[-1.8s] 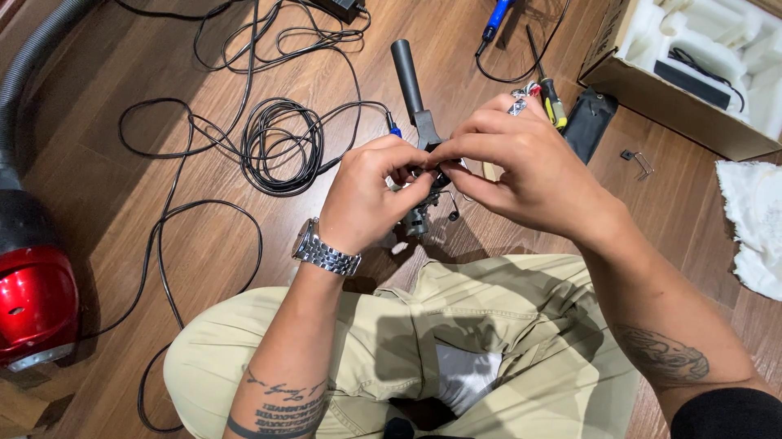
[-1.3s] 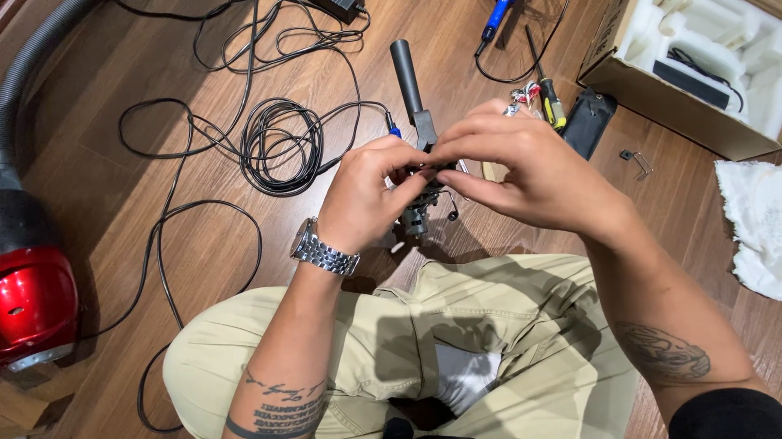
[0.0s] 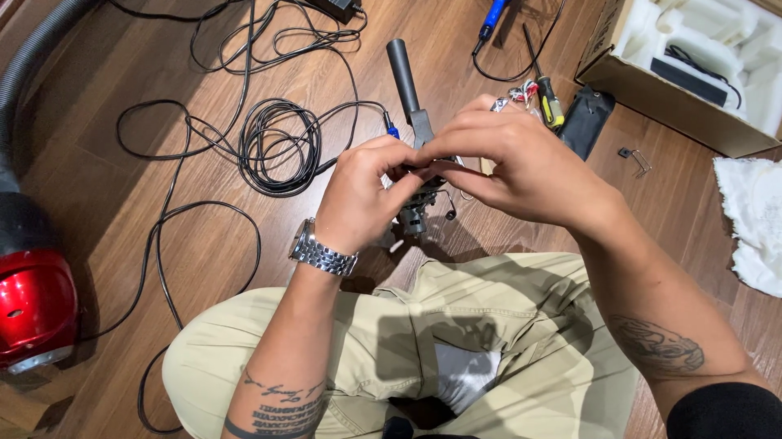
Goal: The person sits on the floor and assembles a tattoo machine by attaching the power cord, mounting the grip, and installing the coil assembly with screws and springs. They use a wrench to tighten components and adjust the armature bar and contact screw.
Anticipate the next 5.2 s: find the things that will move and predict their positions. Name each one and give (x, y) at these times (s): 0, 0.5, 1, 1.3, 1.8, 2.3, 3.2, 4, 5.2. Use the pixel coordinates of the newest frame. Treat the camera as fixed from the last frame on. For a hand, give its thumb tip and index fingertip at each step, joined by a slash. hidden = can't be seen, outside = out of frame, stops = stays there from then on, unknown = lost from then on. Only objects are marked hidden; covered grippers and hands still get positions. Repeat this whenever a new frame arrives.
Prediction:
left hand: (418, 179)/(424, 168) (417, 179)/(412, 173) (422, 180)/(424, 163) (419, 177)/(421, 164) (419, 179)/(418, 172) (424, 178)/(422, 169) (423, 177)/(423, 167) (416, 178)/(426, 165) (409, 168)/(404, 165)
right hand: (445, 177)/(423, 161) (430, 170)/(417, 152) (438, 171)/(432, 159) (438, 180)/(426, 158) (434, 171)/(420, 153) (443, 168)/(445, 159) (444, 170)/(430, 156) (440, 183)/(424, 162) (442, 168)/(427, 154)

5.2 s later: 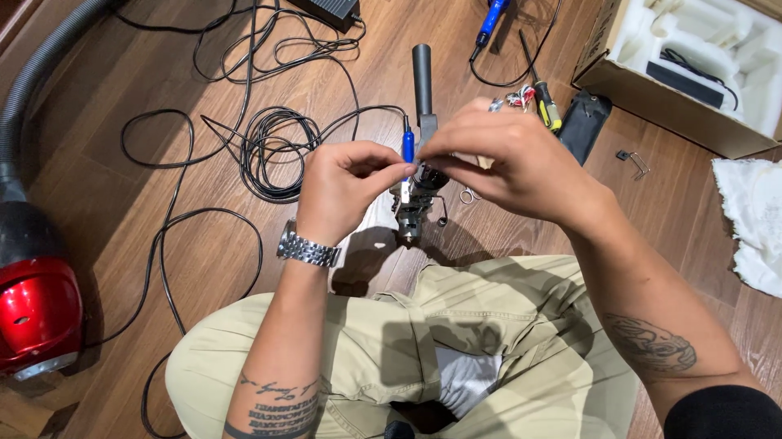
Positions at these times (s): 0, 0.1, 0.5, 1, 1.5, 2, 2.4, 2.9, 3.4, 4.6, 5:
small hex key: (419, 160) (421, 150) (426, 143) (428, 145) (422, 143) (422, 144) (422, 143) (427, 143) (423, 149) (417, 151) (422, 144)
left hand: (407, 172)/(402, 169) (407, 168)/(404, 166) (403, 163)/(410, 146) (416, 168)/(423, 150) (418, 170)/(417, 142) (415, 168)/(415, 147) (419, 168)/(415, 145) (425, 162)/(424, 147) (421, 160)/(419, 146) (418, 164)/(423, 151) (421, 160)/(421, 155)
right hand: (439, 171)/(425, 156) (441, 159)/(431, 143) (446, 146)/(437, 131) (447, 146)/(438, 132) (443, 152)/(430, 138) (442, 150)/(429, 138) (432, 157)/(417, 138) (443, 151)/(426, 135) (442, 164)/(428, 144) (431, 158)/(421, 144) (434, 145)/(424, 135)

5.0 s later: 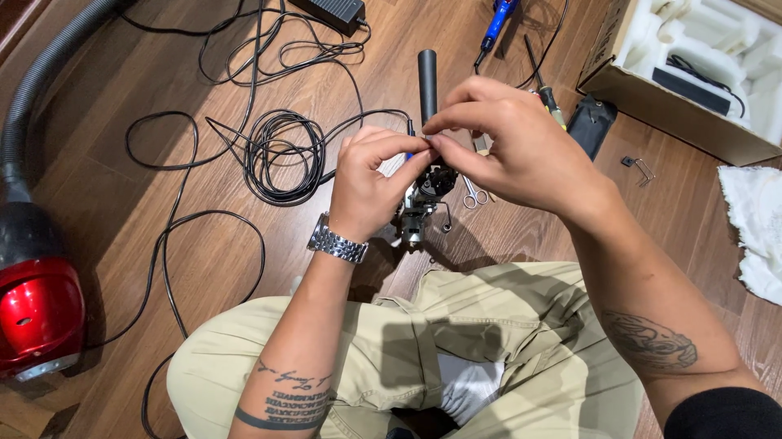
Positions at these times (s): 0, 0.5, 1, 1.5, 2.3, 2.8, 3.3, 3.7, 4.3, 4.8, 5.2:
small hex key: (429, 144) (424, 153) (431, 143) (421, 152) (430, 152) (422, 155) (432, 152) (431, 156) (436, 153) (429, 163) (429, 166)
left hand: (427, 160)/(428, 155) (428, 166)/(428, 149) (426, 165)/(423, 149) (428, 167)/(422, 150) (427, 164)/(427, 147) (425, 167)/(434, 156) (430, 167)/(429, 151) (432, 163)/(435, 153) (426, 163)/(425, 151) (428, 167)/(428, 152) (430, 206)/(433, 150)
right hand: (441, 145)/(431, 135) (440, 160)/(430, 144) (443, 157)/(421, 139) (432, 156)/(428, 141) (447, 162)/(439, 148) (444, 165)/(425, 148) (447, 166)/(439, 149) (454, 172)/(425, 154) (451, 164)/(436, 150) (450, 175)/(432, 161) (443, 172)/(431, 159)

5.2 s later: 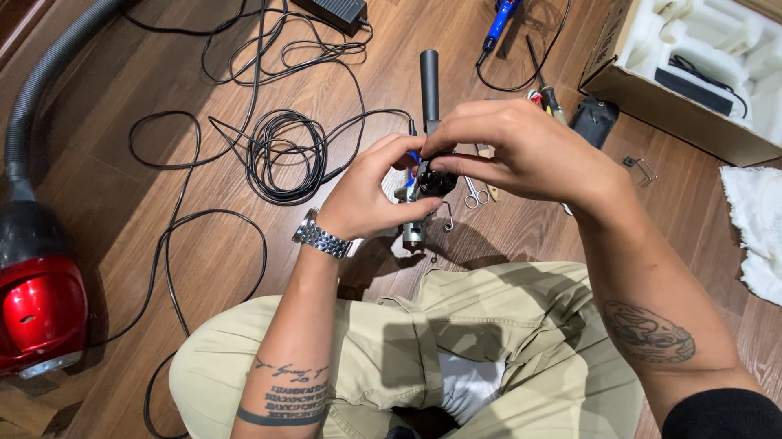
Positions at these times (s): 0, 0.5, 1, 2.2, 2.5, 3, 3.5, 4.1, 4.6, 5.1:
black metal machine with tube handle: (430, 185) (434, 184) (438, 185) (449, 161) stops
small hex key: (429, 163) hidden hidden (482, 165) stops
left hand: (431, 204)/(433, 148) (437, 210)/(449, 148) (446, 208)/(450, 164) (479, 165)/(446, 140) (477, 169)/(445, 140) (479, 175)/(462, 119) (467, 178)/(465, 122) (467, 177)/(462, 123) stops
right hand: (443, 170)/(431, 156) (469, 174)/(433, 154) (516, 125)/(502, 110) (500, 174)/(486, 169) (493, 177)/(482, 175) (499, 173)/(487, 170) (499, 165)/(495, 168) (491, 170)/(491, 171) (478, 167)/(488, 161) (474, 168)/(495, 169)

